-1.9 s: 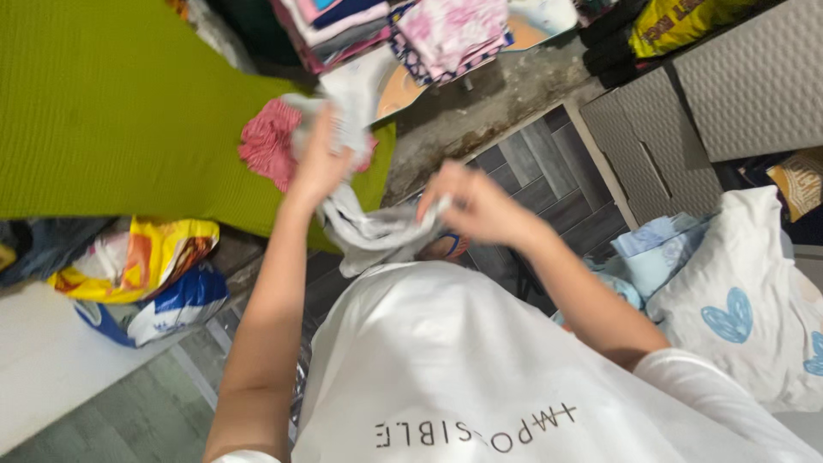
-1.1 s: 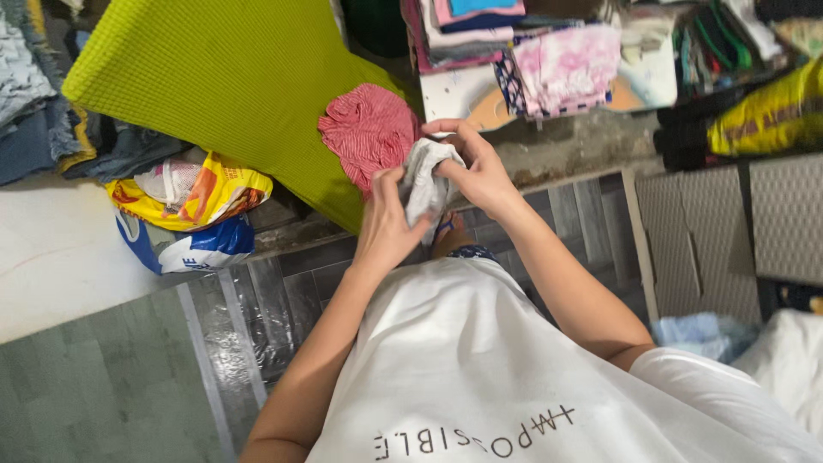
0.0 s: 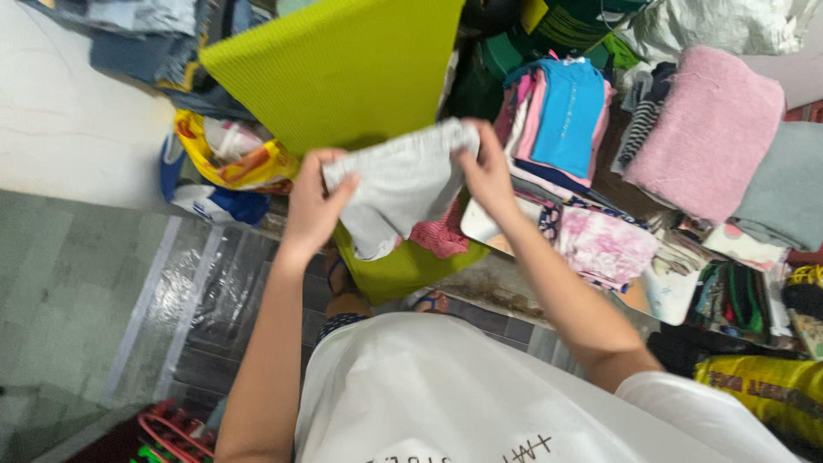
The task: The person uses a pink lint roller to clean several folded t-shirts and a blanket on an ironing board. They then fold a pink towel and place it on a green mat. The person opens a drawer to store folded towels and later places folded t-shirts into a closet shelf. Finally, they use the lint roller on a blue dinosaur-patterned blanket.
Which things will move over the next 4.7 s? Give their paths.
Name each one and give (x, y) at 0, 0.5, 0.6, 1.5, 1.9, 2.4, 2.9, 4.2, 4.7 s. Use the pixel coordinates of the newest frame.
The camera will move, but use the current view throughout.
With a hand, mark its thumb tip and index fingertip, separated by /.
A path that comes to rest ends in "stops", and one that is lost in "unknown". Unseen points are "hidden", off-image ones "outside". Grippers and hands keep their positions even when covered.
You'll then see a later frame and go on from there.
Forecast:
light gray shorts: (399, 186) (322, 44) (337, 59) (313, 54) stops
pink striped shorts: (440, 234) (440, 234) (440, 234) (415, 194) (391, 186) (445, 136) (427, 125) (470, 168) (473, 186)
left hand: (353, 175)/(342, 159) outside outside (390, 232)/(388, 221) (375, 193)/(389, 201) (417, 146)/(430, 148) (353, 56)/(374, 36) (451, 152)/(463, 144) (449, 203)/(442, 186)
right hand: (455, 151)/(457, 123) outside outside (428, 224)/(433, 218) (404, 216)/(393, 218) (444, 194)/(463, 177) (497, 193)/(504, 178) (493, 180)/(516, 121) (542, 153)/(544, 141)

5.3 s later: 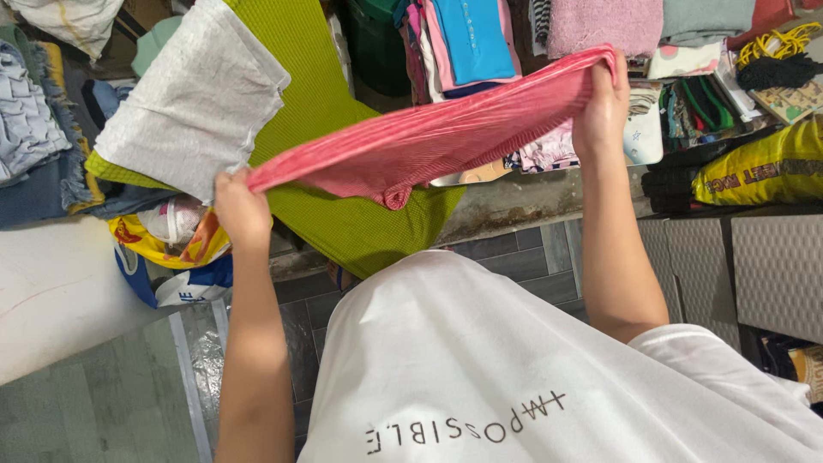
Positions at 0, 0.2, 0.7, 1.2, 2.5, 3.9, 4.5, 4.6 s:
pink striped shorts: (431, 139) (438, 141) (407, 163) (420, 134) (398, 203) (148, 137) (182, 112) (182, 112)
left hand: (255, 188)/(251, 171) (234, 162)/(230, 152) (364, 90)/(384, 85) (402, 168)/(399, 156) (342, 194)/(349, 183) (183, 136)/(96, 83) (360, 207)/(331, 162) (409, 231)/(394, 186)
right hand: (600, 64)/(597, 53) (654, 89)/(635, 83) (494, 118)/(488, 97) (428, 65)/(420, 81) (435, 177)/(431, 172) (123, 66)/(135, 57) (370, 192)/(386, 144) (423, 206)/(447, 165)

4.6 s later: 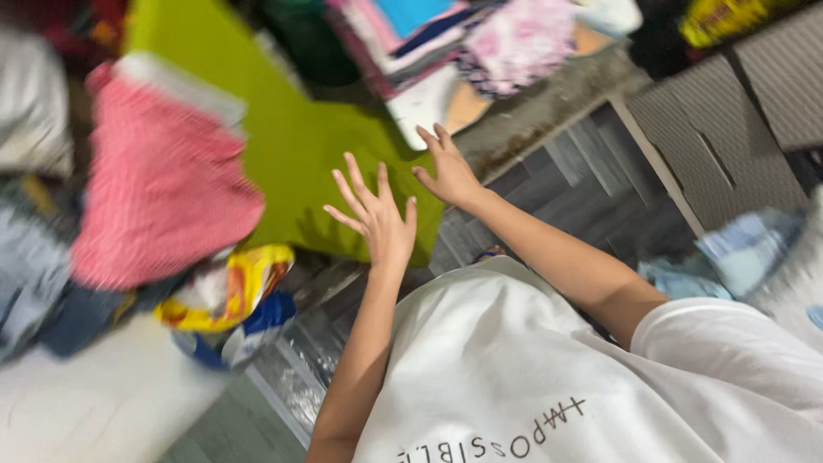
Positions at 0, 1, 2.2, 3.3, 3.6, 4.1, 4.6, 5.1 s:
white cloth with blue hearts: (797, 283) (797, 283) (810, 400) (737, 117) (735, 97) (675, 110) (624, 131) (618, 133)
left hand: (413, 201)/(380, 165) outside outside (788, 88)/(755, 94) outside/(803, 60) (747, 74)/(723, 77) (678, 109)/(657, 111) (663, 114)/(653, 113)
right hand: (416, 172)/(421, 124) outside outside outside outside (794, 91)/(746, 111) (705, 120)/(674, 129) (669, 165)/(647, 160)

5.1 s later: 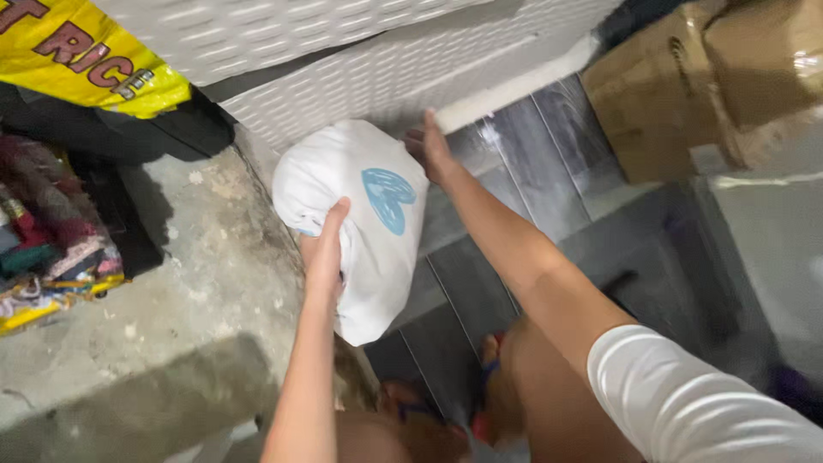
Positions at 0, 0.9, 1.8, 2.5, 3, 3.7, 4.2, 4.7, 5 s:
white cloth with blue hearts: (356, 225) (408, 229) (419, 137) (404, 167) (379, 146) (370, 153) (379, 144) (387, 145) (372, 148)
beige plastic drawer: (463, 113) (486, 95) (536, 145) (509, 163) stops
left hand: (342, 207)/(330, 198) (391, 198)/(382, 187) (405, 167)/(382, 140) (370, 173)/(359, 168) (335, 160)/(336, 173) (397, 172)/(350, 124) (397, 175)/(343, 125) (393, 176)/(339, 128) (399, 184)/(365, 152)
right hand: (431, 110)/(407, 130) (435, 136)/(412, 146) (493, 181)/(483, 178) (400, 166)/(407, 117) (381, 189)/(368, 153) (363, 124)/(363, 111) (413, 135)/(403, 106) (448, 126)/(455, 92) (435, 148)/(444, 115)

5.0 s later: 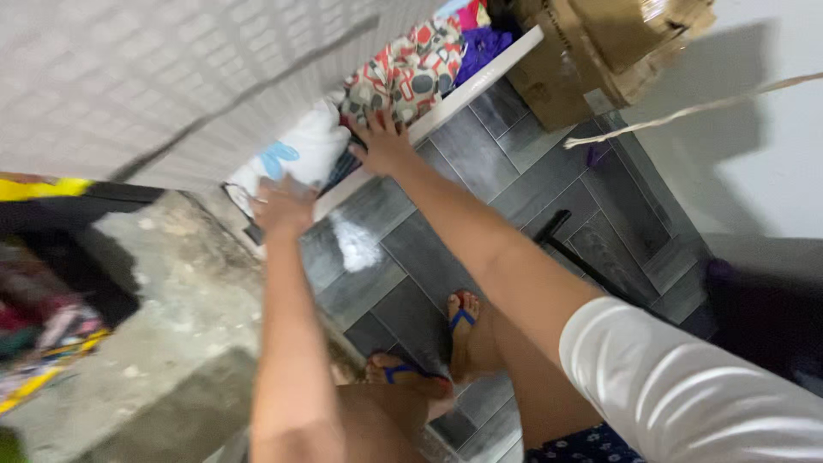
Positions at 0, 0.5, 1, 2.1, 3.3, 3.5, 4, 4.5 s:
left hand: (324, 191)/(287, 169) (421, 221)/(402, 197) outside unknown
right hand: (351, 148)/(353, 115) (410, 158)/(440, 121) unknown

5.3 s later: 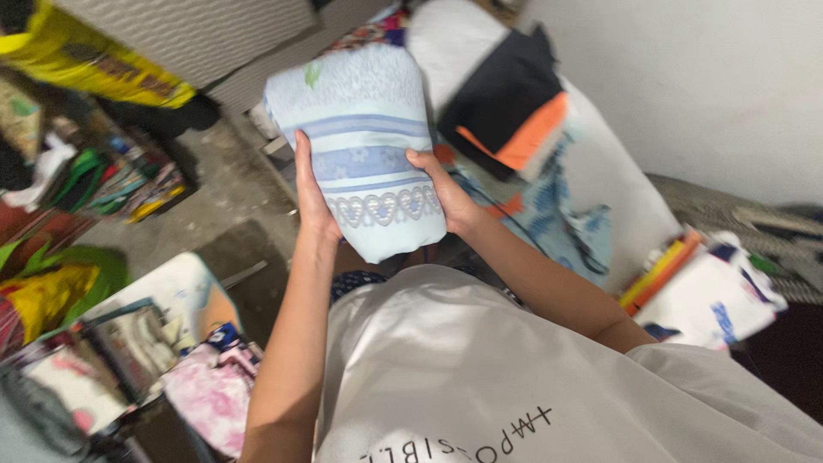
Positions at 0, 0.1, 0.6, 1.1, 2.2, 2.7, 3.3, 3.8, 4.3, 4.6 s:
light blue striped towel: (360, 152) (336, 153) (323, 122) (332, 63) (341, 98) (335, 69) (341, 67) (346, 67) (355, 69) (358, 63)
beige plastic drawer: (366, 36) (366, 36) (366, 36) (366, 36) (355, 110) (355, 106) (355, 106) (355, 106) (355, 106) (362, 103)
left hand: (299, 134)/(342, 122) (268, 141)/(315, 136) (286, 100)/(315, 122) (330, 77)/(325, 73) (336, 107)/(325, 107) (337, 86)/(331, 82) (347, 86)/(321, 81) (344, 80)/(326, 56) (346, 70)/(326, 53) (352, 73)/(325, 54)
right hand: (412, 152)/(386, 160) (382, 151)/(358, 168) (354, 116)/(337, 125) (368, 64)/(374, 56) (368, 89)/(377, 76) (373, 60)/(375, 47) (352, 72)/(353, 51) (338, 70)/(338, 47) (357, 60)/(359, 41) (432, 51)/(446, 48)

